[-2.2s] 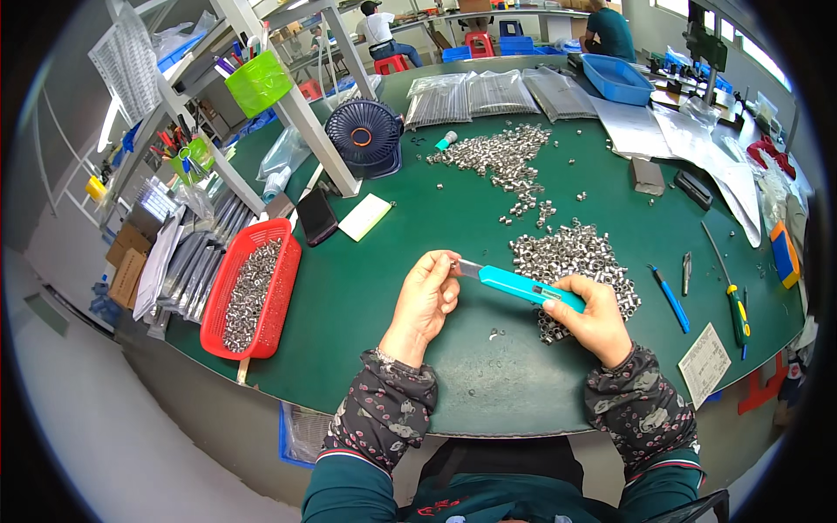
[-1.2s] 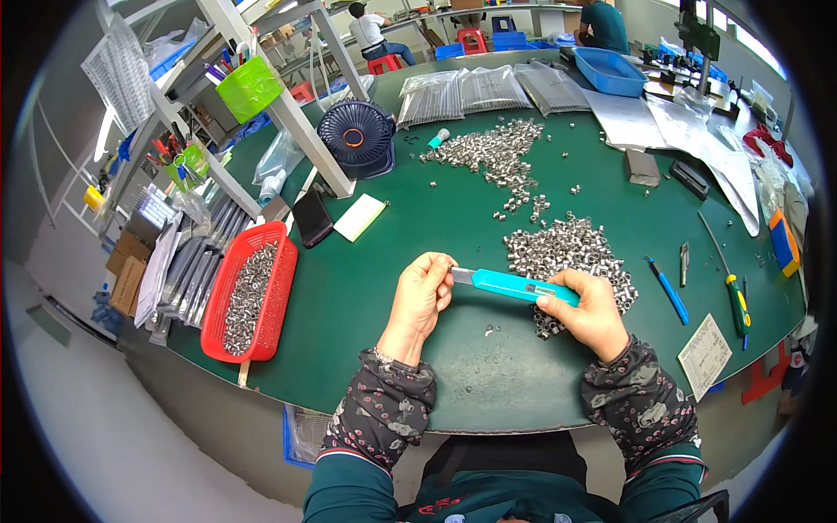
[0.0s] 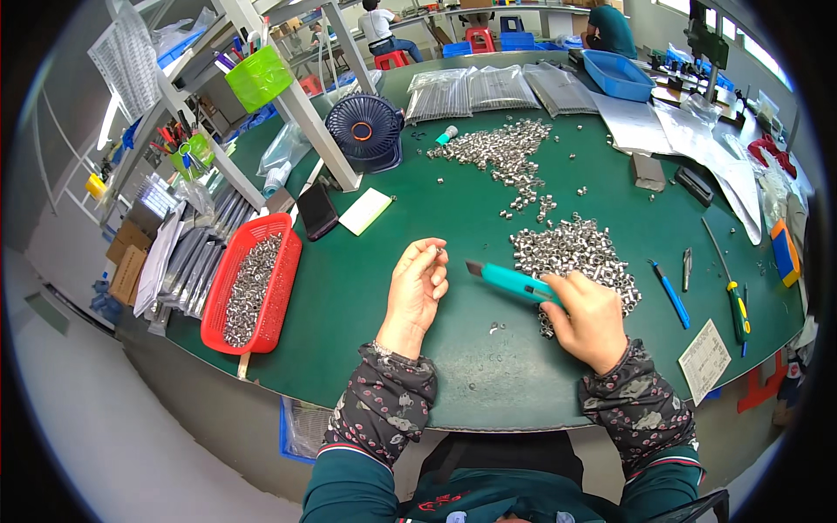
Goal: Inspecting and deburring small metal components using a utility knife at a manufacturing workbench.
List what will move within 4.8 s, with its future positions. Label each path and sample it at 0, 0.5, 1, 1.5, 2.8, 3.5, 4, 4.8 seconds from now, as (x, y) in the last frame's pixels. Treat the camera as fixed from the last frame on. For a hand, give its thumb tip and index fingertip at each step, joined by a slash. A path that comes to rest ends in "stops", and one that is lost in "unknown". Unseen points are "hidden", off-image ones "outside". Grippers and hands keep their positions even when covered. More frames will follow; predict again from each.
teal utility knife: (521, 284) (522, 275) (521, 280) (538, 257) (525, 281) (526, 283) (559, 231) (547, 238)
small metal ring: (438, 248) (453, 251) (454, 254) (449, 256) (458, 263) (461, 263) (455, 260) hidden
left hand: (431, 246)/(437, 245) (443, 249)/(452, 246) (447, 249)/(454, 249) (439, 247)/(451, 255) (457, 262)/(462, 257) (459, 261)/(463, 255) (447, 253)/(455, 257) (502, 263)/(495, 257)
right hand: (548, 312)/(549, 290) (547, 304)/(554, 279) (546, 305)/(551, 284) (566, 290)/(576, 263) (552, 304)/(558, 277) (551, 307)/(557, 283) (578, 273)/(589, 249) (568, 275)/(578, 250)

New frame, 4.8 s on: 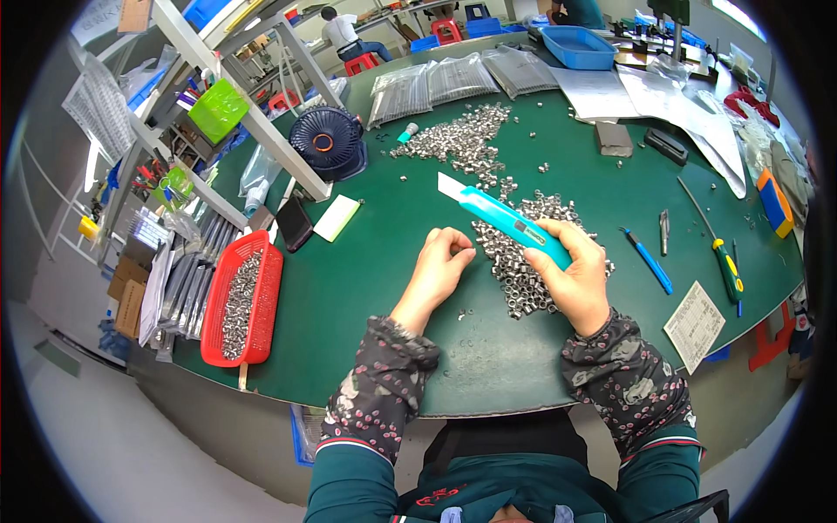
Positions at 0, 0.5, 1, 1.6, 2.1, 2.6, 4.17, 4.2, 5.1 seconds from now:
teal utility knife: (505, 220) (487, 266) (485, 272) (484, 272) (492, 256) (488, 262) (484, 258) (488, 255) (485, 272)
left hand: (472, 250)/(465, 246) (407, 251)/(412, 246) (412, 252)/(421, 254) (410, 249)/(421, 261) (406, 247)/(419, 266) (406, 248)/(419, 241) (409, 249)/(418, 256) (407, 248)/(417, 256) (409, 249)/(416, 245)
right hand: (531, 255)/(539, 228) (514, 288)/(518, 263) (513, 293)/(516, 270) (515, 291)/(519, 265) (522, 280)/(526, 254) (520, 284)/(522, 260) (515, 290)/(521, 263) (516, 287)/(522, 261) (513, 292)/(517, 270)

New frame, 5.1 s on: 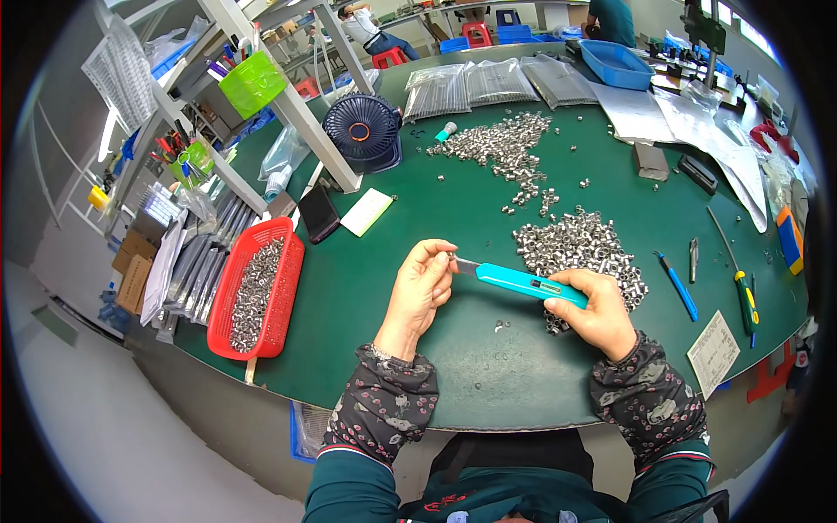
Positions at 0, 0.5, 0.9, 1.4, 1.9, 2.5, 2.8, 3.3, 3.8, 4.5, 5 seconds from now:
teal utility knife: (521, 282) (521, 283) (524, 271) (520, 282) (521, 275) (520, 279) (522, 281) (520, 281) (522, 282) (557, 229) (547, 235)
left hand: (444, 252)/(451, 248) (448, 258)/(453, 253) (440, 254)/(447, 251) (447, 257)/(454, 255) (442, 252)/(448, 247) (448, 256)/(452, 247) (452, 258)/(456, 248) (453, 261)/(455, 253) (452, 260)/(457, 253) (476, 264)/(474, 267) (520, 285)/(515, 276)
right hand: (547, 306)/(552, 283) (549, 306)/(548, 296) (550, 303)/(557, 278) (545, 309)/(549, 291) (550, 303)/(555, 276) (550, 303)/(547, 278) (551, 304)/(547, 278) (552, 306)/(553, 274) (553, 305)/(551, 277) (577, 266)/(585, 237) (568, 270)/(577, 241)

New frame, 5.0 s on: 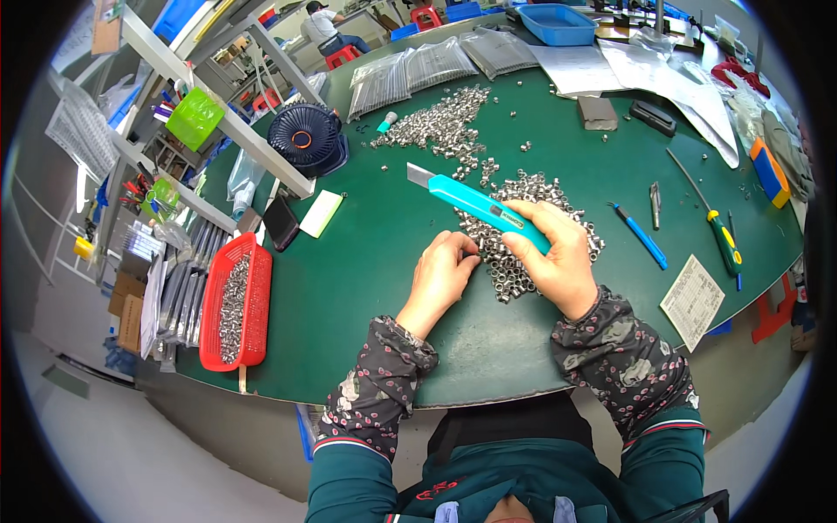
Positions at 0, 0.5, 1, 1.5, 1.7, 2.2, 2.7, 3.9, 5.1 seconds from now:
teal utility knife: (479, 207) (473, 229) (467, 253) (470, 256) (462, 255) (468, 239) (466, 251) (467, 245) (483, 209)
small metal ring: hidden (409, 244) (398, 241) (405, 246) (400, 245) (394, 243) (398, 238) (393, 239) hidden
left hand: (475, 260)/(469, 252) (401, 246)/(400, 239) (391, 244)/(394, 235) (398, 243)/(407, 238) (393, 242)/(403, 242) (387, 239)/(396, 233) (393, 241)/(393, 232) (385, 240)/(390, 236) (461, 240)/(458, 231)
right hand: (507, 238)/(512, 207) (505, 256)/(503, 227) (498, 274)/(496, 248) (500, 275)/(496, 251) (502, 275)/(494, 245) (503, 264)/(500, 234) (499, 274)/(496, 244) (501, 268)/(498, 239) (509, 243)/(513, 212)

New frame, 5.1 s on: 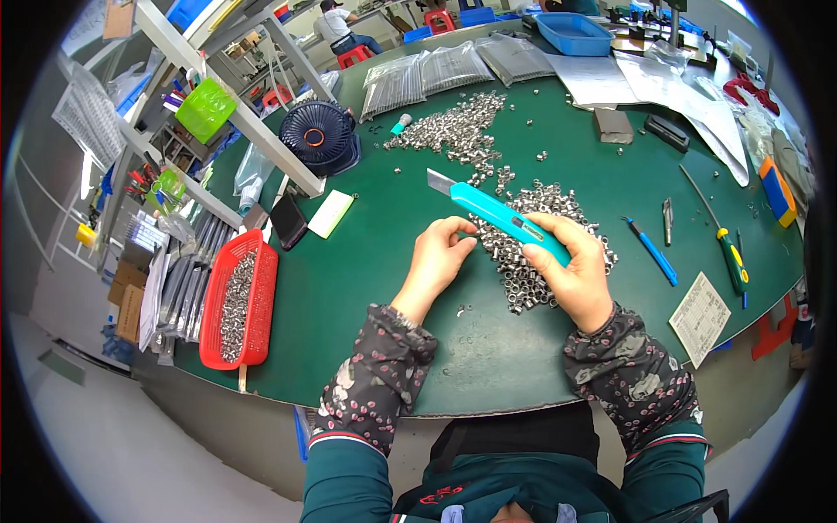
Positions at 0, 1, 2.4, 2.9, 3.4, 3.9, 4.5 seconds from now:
teal utility knife: (500, 216) (497, 218) (479, 264) (477, 264) (477, 266) stops
small metal ring: hidden hidden (413, 249) (412, 253) (411, 257) (411, 261) (416, 276)
left hand: (472, 246)/(470, 236) (473, 244)/(468, 237) (406, 249)/(412, 242) (402, 247)/(412, 249) (401, 245)/(411, 255) (404, 244)/(411, 264) (414, 259)/(415, 276)
right hand: (524, 252)/(529, 221) (521, 252)/(528, 220) (509, 286)/(507, 260) (510, 284)/(508, 254) (511, 284)/(510, 256) (510, 285)/(510, 257) (520, 285)/(511, 250)

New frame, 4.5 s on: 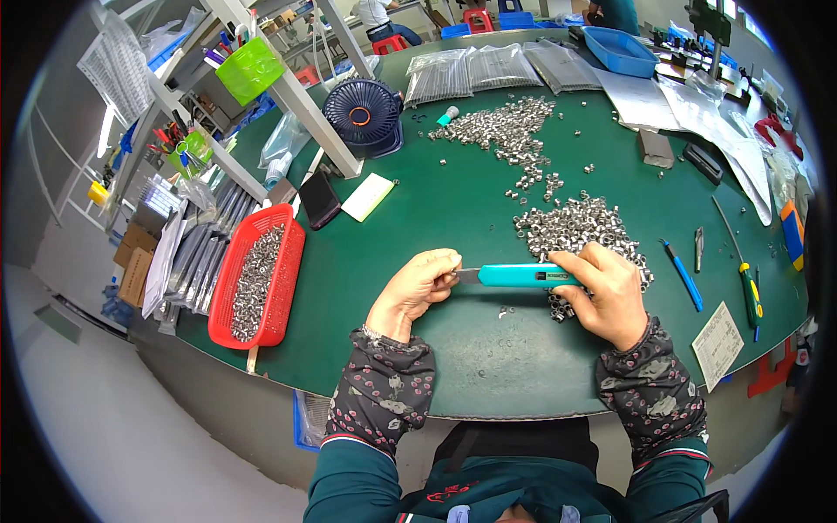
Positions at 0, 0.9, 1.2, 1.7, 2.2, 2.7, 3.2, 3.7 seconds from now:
teal utility knife: (522, 275) (526, 263) (523, 265) (521, 266) (533, 249) (524, 264) (520, 266) (525, 260)
small metal ring: (456, 272) (454, 244) (454, 242) (453, 247) (444, 235) (449, 239) (453, 244) (451, 237)
left hand: (456, 255)/(455, 272) (441, 240)/(451, 241) (444, 241)/(450, 235) (443, 242)/(451, 239) (433, 233)/(444, 233) (437, 236)/(450, 234) (448, 244)/(457, 241) (444, 239)/(448, 228)

